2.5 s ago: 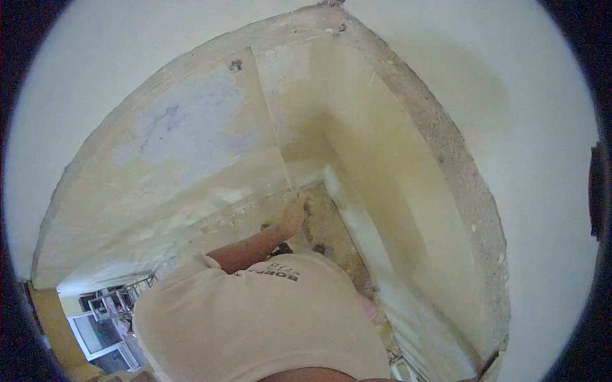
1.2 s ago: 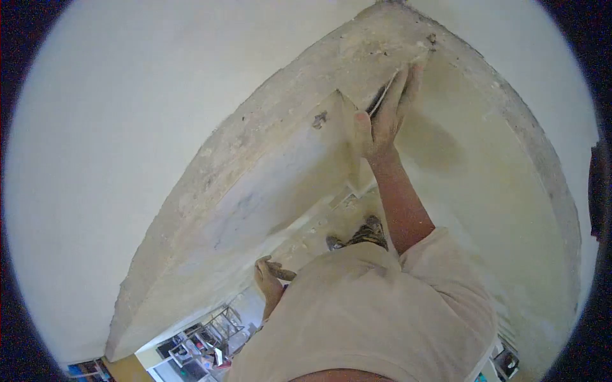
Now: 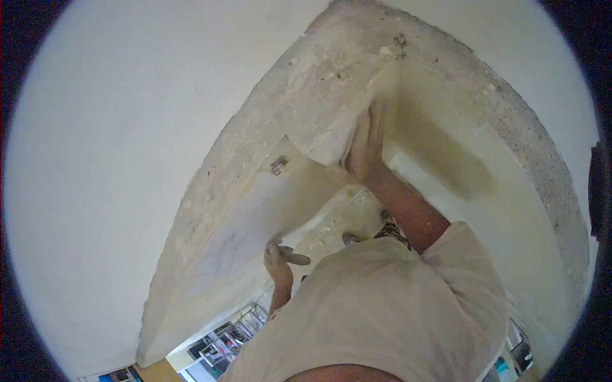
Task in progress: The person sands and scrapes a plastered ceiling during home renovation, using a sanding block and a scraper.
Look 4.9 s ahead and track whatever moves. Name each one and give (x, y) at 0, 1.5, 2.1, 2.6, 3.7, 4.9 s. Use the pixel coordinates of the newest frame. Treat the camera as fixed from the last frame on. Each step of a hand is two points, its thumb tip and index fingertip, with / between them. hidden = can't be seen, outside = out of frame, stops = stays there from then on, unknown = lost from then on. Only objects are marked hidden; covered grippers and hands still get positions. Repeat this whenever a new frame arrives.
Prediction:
folded sandpaper piece: (350, 145) (360, 135) (354, 129) (334, 154) (370, 138) (383, 130)
plaster-covered scraper: (292, 256) (288, 270) (285, 269) (288, 266) (297, 263) (305, 258)
left hand: (270, 245)/(280, 241) (270, 261)/(277, 257) (268, 259)/(275, 256) (274, 255)/(279, 253) (282, 251)/(288, 248) (285, 247)/(292, 243)
right hand: (327, 170)/(367, 117) (353, 140)/(378, 112) (337, 140)/(361, 102) (331, 167)/(356, 129) (367, 131)/(373, 110) (378, 130)/(385, 125)

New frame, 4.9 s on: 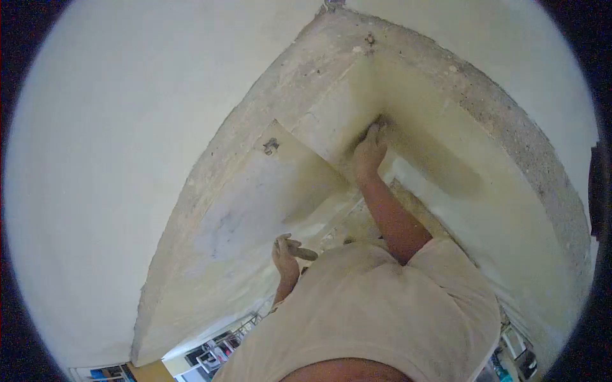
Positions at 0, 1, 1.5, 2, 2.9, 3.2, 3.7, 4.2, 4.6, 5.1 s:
folded sandpaper piece: (373, 128) (320, 127) (336, 135) (341, 126) (350, 96) (345, 101) (356, 83) (361, 81) (344, 104) (350, 91)
plaster-covered scraper: (299, 251) (295, 249) (290, 248) (291, 242) (299, 242) (297, 244) (296, 242) (301, 238) (301, 232) (300, 229)
left hand: (281, 239)/(288, 236) (277, 237)/(286, 235) (272, 237)/(281, 234) (272, 231)/(282, 229) (282, 229)/(288, 227) (280, 232)/(287, 229) (280, 232)/(286, 230) (285, 226)/(292, 225) (288, 216)/(295, 216) (286, 214)/(292, 216)
right hand: (367, 128)/(375, 124) (299, 153)/(291, 128) (325, 159)/(318, 146) (323, 153)/(316, 133) (333, 121)/(324, 98) (333, 110)/(336, 85) (335, 109)/(337, 97) (336, 108)/(342, 102) (336, 105)/(342, 109) (340, 93)/(347, 107)

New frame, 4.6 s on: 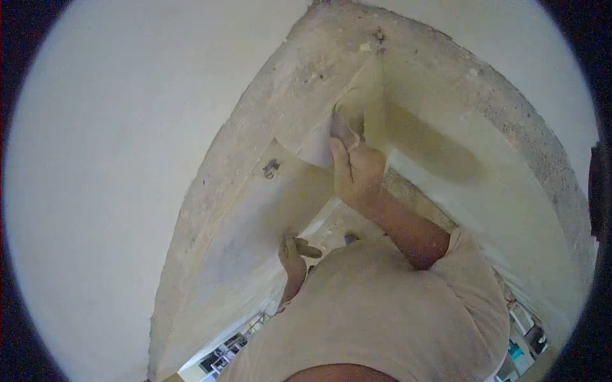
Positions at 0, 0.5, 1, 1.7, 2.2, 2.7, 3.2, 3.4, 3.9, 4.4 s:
folded sandpaper piece: (349, 118) (357, 104) (339, 141) (368, 83) (371, 81) (353, 128) (366, 179) (331, 161) (342, 120) (326, 129)
plaster-covered scraper: (305, 249) (303, 246) (306, 252) (306, 250) (303, 252) (310, 248) (304, 258) (304, 260) (301, 262) (301, 255)
left hand: (290, 234)/(296, 232) (286, 232)/(293, 232) (291, 239)/(297, 236) (289, 239)/(295, 236) (285, 240)/(290, 236) (296, 237)/(301, 233) (289, 248)/(295, 243) (287, 250)/(294, 245) (284, 252)/(290, 247) (283, 245)/(289, 240)
right hand: (340, 122)/(345, 123) (346, 109)/(354, 123) (325, 147)/(332, 149) (351, 104)/(350, 116) (353, 109)/(363, 89) (378, 108)/(379, 115) (355, 184)/(361, 176) (316, 173)/(322, 165) (316, 159)/(323, 123) (285, 159)/(331, 94)

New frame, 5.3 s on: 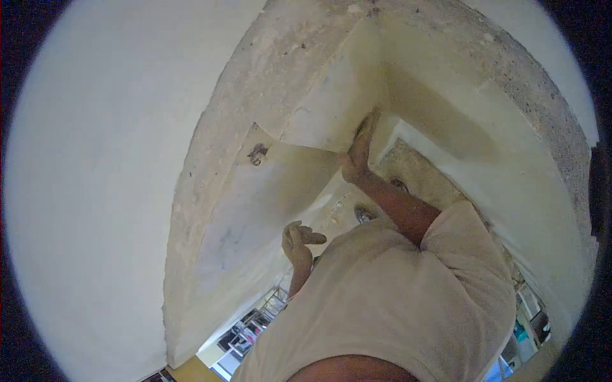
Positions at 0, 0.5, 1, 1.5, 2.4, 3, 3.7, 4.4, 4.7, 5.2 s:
folded sandpaper piece: (363, 128) (363, 125) (368, 135) (254, 181) (483, 335) (546, 251) (434, 366) hidden hidden hidden
plaster-covered scraper: (310, 237) (307, 241) (303, 246) (296, 261) (377, 262) (340, 296) (306, 316) (256, 269) (260, 265) (234, 285)
left hand: (292, 228)/(299, 223) (291, 232)/(298, 227) (288, 238)/(295, 232) (284, 253)/(294, 250) (364, 250)/(370, 248) (328, 291)/(337, 288) (287, 312)/(291, 300) (186, 316)/(173, 316) stops
right hand: (338, 151)/(370, 114) (370, 109)/(380, 96) (374, 117)/(372, 118) (296, 128)/(321, 83) (482, 256)/(476, 230) (540, 155)/(546, 114) (298, 308)/(298, 303) (250, 265)/(254, 265) (255, 261)/(261, 265) (227, 281)/(235, 282)

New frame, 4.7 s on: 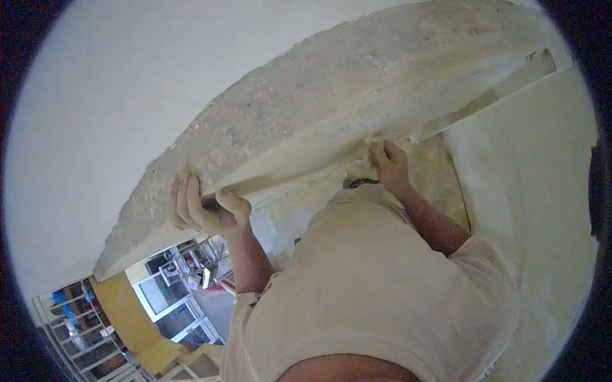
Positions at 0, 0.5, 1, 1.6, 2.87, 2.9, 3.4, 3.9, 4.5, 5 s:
plaster-covered scraper: (375, 153) (351, 158) (332, 163) (277, 193) (279, 196) (278, 195) (286, 208) (273, 215) (249, 211) (250, 206)
left hand: (219, 186)/(192, 176) (219, 190)/(192, 182) (264, 188)/(241, 180) (185, 232)/(156, 236) (147, 241)/(131, 238) (147, 241)/(131, 237) (145, 250)/(129, 243) (181, 246)/(179, 243) (172, 241)/(156, 243) (172, 240)/(156, 243)
right hand: (374, 145)/(372, 155) (347, 147)/(346, 157) (328, 153)/(327, 164) (268, 183)/(274, 189) (274, 185)/(280, 196) (274, 184)/(279, 197) (284, 200)/(283, 204) (269, 214)/(272, 199) (245, 209)/(244, 200) (248, 207)/(246, 197)

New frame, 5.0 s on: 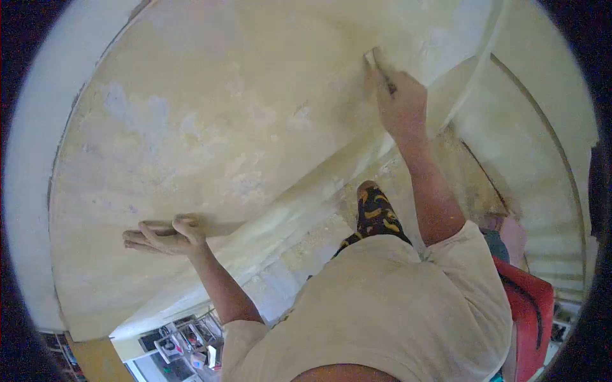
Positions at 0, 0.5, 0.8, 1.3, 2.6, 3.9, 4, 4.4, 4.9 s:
plaster-covered scraper: (381, 73) (381, 73) (383, 58) (361, 47) (297, 157) (305, 182) (308, 165) (288, 126) (293, 123)
left hand: (174, 219)/(138, 221) (175, 220)/(138, 222) (173, 221)/(136, 222) (173, 217)/(136, 224) (173, 214)/(134, 223) (266, 160)/(269, 153) (273, 182)/(272, 167) (300, 146)/(310, 114) (308, 127)/(310, 101)
right hand: (376, 75)/(377, 53) (375, 71)/(377, 48) (373, 52)/(375, 33) (351, 46)/(353, 23) (284, 137)/(285, 150) (316, 209)/(310, 202) (315, 196)/(306, 181) (311, 158)/(304, 145) (319, 163)/(322, 122)

